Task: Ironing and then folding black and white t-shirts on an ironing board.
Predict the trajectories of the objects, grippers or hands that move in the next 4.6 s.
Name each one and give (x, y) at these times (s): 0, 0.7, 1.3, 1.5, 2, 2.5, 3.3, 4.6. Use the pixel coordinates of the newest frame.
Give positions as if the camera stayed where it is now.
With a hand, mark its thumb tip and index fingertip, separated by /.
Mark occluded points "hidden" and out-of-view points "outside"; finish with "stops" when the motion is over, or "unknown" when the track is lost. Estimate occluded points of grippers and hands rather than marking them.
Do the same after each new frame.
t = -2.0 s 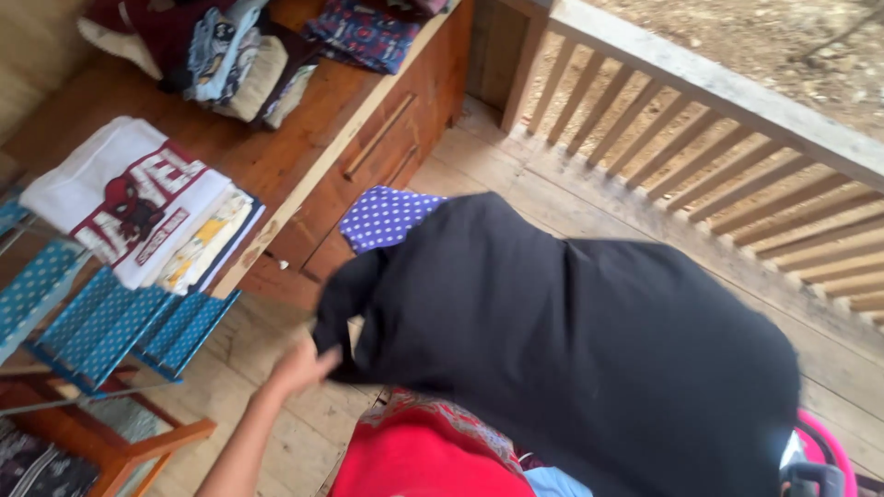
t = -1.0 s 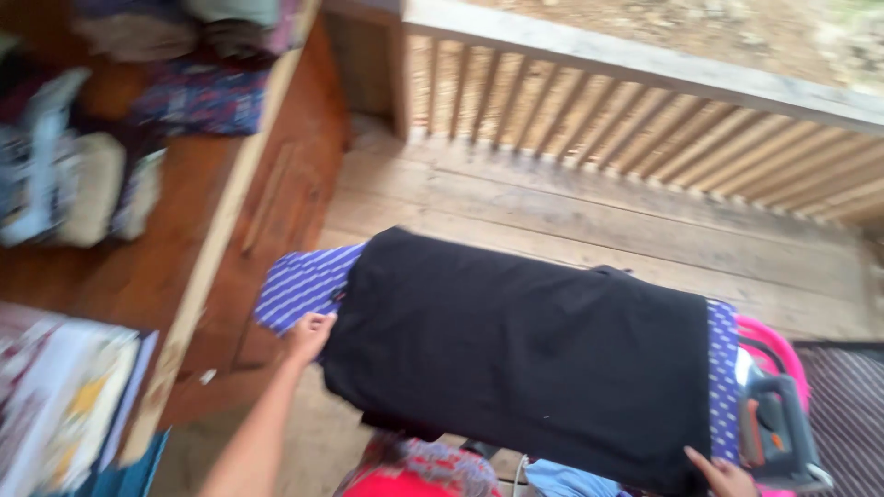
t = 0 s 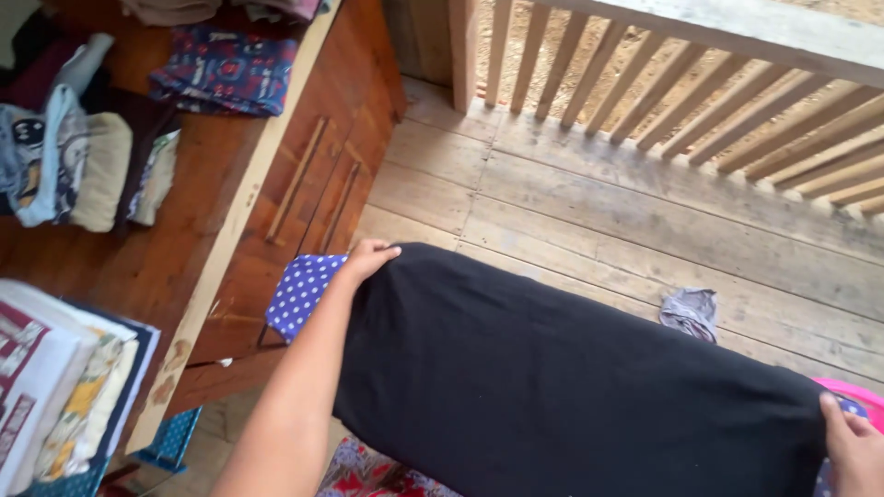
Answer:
black long-sleeved t-shirt with white lettering: (566, 393) (553, 395) (529, 366) (533, 380) (549, 402) (561, 376) (539, 380) (544, 368)
left hand: (399, 248)/(394, 249) (345, 358)/(340, 361) (348, 420)/(348, 418) (331, 411)/(332, 408) (328, 374)/(342, 373) (367, 354)/(354, 348) (365, 300)/(386, 302) (396, 294)/(391, 283)
right hand: (822, 398)/(825, 417) outside outside outside outside (677, 472)/(687, 465) (364, 403)/(362, 401) (606, 392)/(615, 395)

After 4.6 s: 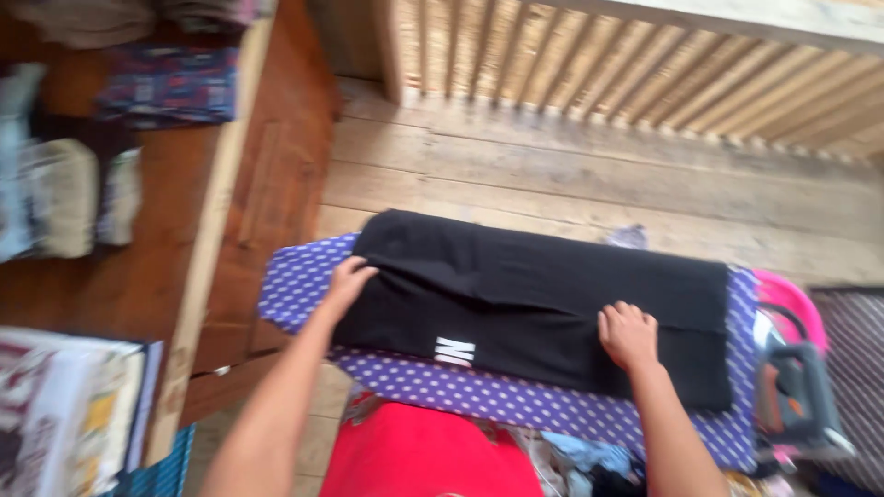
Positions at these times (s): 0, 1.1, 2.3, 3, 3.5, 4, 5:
black long-sleeved t-shirt with white lettering: (539, 306) (545, 309) (528, 296) (509, 287) (510, 279) (528, 294) (529, 294)
left hand: (380, 267)/(372, 258) (348, 309)/(336, 301) (333, 317)/(326, 316) (329, 327)/(317, 332) (338, 322)/(326, 326) (335, 320)/(325, 322) (365, 302)/(371, 305)
right hand: (599, 314)/(608, 316) (718, 346)/(742, 346) (706, 395)/(712, 399) (462, 201)/(479, 195) (514, 123)/(493, 134) (660, 270)/(627, 252) (679, 331)/(686, 339)

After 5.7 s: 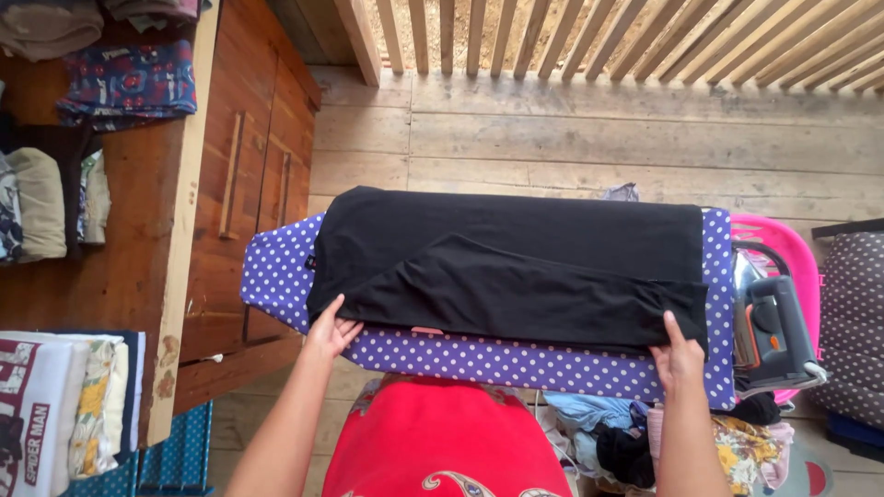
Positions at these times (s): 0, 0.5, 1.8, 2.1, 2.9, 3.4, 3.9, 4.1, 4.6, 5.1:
black long-sleeved t-shirt with white lettering: (508, 272) (505, 273) (505, 264) (511, 266) (520, 292) (505, 289) (522, 282) (533, 277) (509, 309) (524, 330)
left hand: (342, 294)/(351, 297) (334, 300)/(345, 303) (340, 314)/(328, 317) (378, 315)/(400, 285) (350, 358)/(387, 331) (297, 285)/(287, 256) (382, 185)/(378, 197) (379, 172)/(383, 175) (329, 293)/(337, 289) (334, 319)/(333, 311)
right hand: (667, 314)/(669, 308) (687, 303)/(680, 295) (699, 340)/(725, 350) (672, 326)/(685, 347) (676, 371)/(694, 381) (659, 282)/(677, 265) (706, 198)/(727, 169) (724, 195)/(727, 182) (726, 339)/(722, 329) (716, 368)/(719, 372)

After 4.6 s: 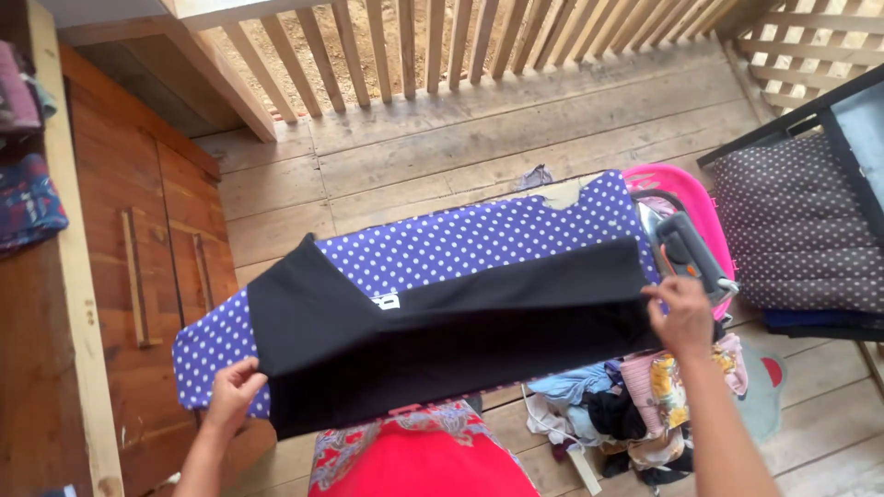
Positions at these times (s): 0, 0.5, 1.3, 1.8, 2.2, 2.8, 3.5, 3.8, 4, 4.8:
black long-sleeved t-shirt with white lettering: (453, 331) (475, 346) (408, 346) (402, 341) (450, 338) (467, 332) (468, 332) (480, 341) (467, 333) (462, 343)
left hand: (265, 374)/(273, 367) (279, 399)/(276, 391) (292, 402)/(281, 386) (294, 405)/(287, 382) (289, 398)/(292, 372) (424, 383)/(409, 358) (396, 392)/(404, 362) (274, 343)/(262, 347) (261, 334)/(262, 345) (244, 338)/(226, 342)
right hand: (652, 296)/(645, 288) (653, 324)/(657, 326) (316, 271)/(323, 268) (336, 275)/(325, 275) outside/(422, 460) (526, 336)/(520, 331) (650, 302)/(663, 299) (534, 296)/(555, 266) (503, 293)/(521, 260) (504, 298)/(521, 269)

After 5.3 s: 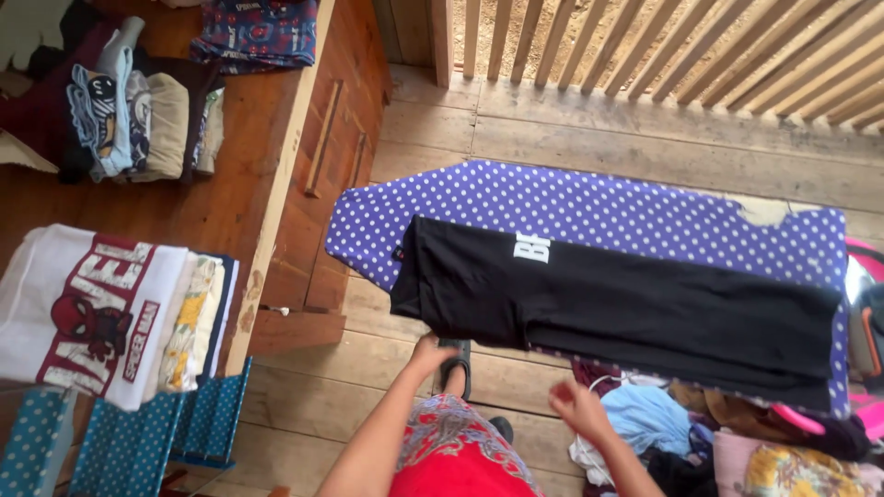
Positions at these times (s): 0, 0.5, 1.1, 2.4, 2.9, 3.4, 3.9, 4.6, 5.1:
black long-sleeved t-shirt with white lettering: (608, 306) (610, 316) (624, 330) (617, 316) (604, 314) (595, 312) (605, 302) (602, 297) (615, 298)
left hand: (461, 350)/(450, 326) (459, 320)/(477, 324) (521, 419)/(526, 418) (538, 338)/(545, 370) (514, 314)/(512, 337) (459, 284)/(460, 259) (449, 242)/(442, 236) (440, 236)/(436, 234) (546, 270)/(557, 252)
right hand: (548, 396)/(553, 390) (479, 385)/(498, 346) (557, 368)/(568, 360) (534, 346)/(547, 335) (662, 410)/(655, 382) (750, 360)/(762, 357) (791, 315)/(813, 325) (807, 299)/(820, 304) (693, 299)/(715, 273)

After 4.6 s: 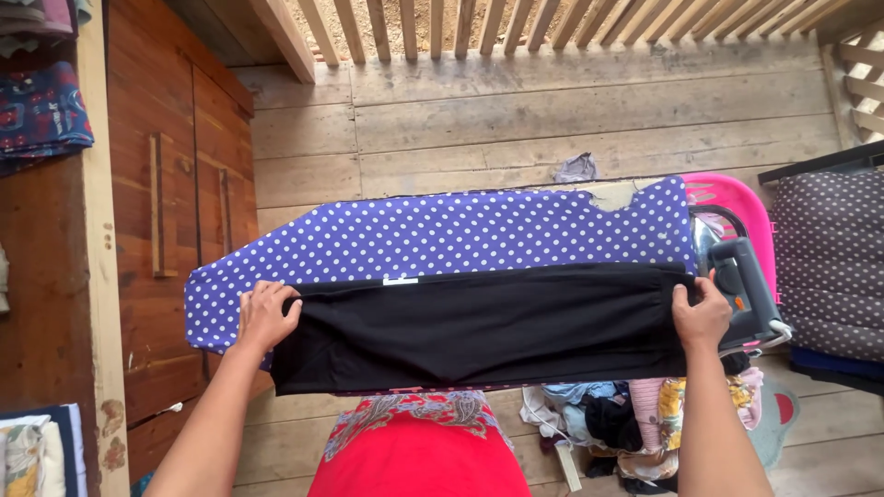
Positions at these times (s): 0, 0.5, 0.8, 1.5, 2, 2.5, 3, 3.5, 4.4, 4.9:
black long-sleeved t-shirt with white lettering: (483, 329) (488, 338) (490, 348) (510, 337) (527, 327) (437, 343) (427, 338) (427, 334) (420, 341) (433, 324)
left hand: (299, 302)/(296, 299) (412, 325)/(419, 303) (482, 360)/(493, 322) (326, 318)/(297, 291) (464, 367)/(460, 333) (364, 318)/(415, 316) (371, 350)/(353, 321) (351, 334)/(333, 324) (401, 326)/(396, 294) (329, 310)/(314, 280)
right hand: (676, 282)/(689, 282) (566, 318)/(580, 288) (587, 331)/(608, 294) (655, 314)/(690, 314) (709, 305)/(731, 289) (466, 390)/(481, 318) (490, 332)/(504, 289) (481, 329)/(496, 289) (432, 334)/(434, 295) (515, 307)/(547, 299)

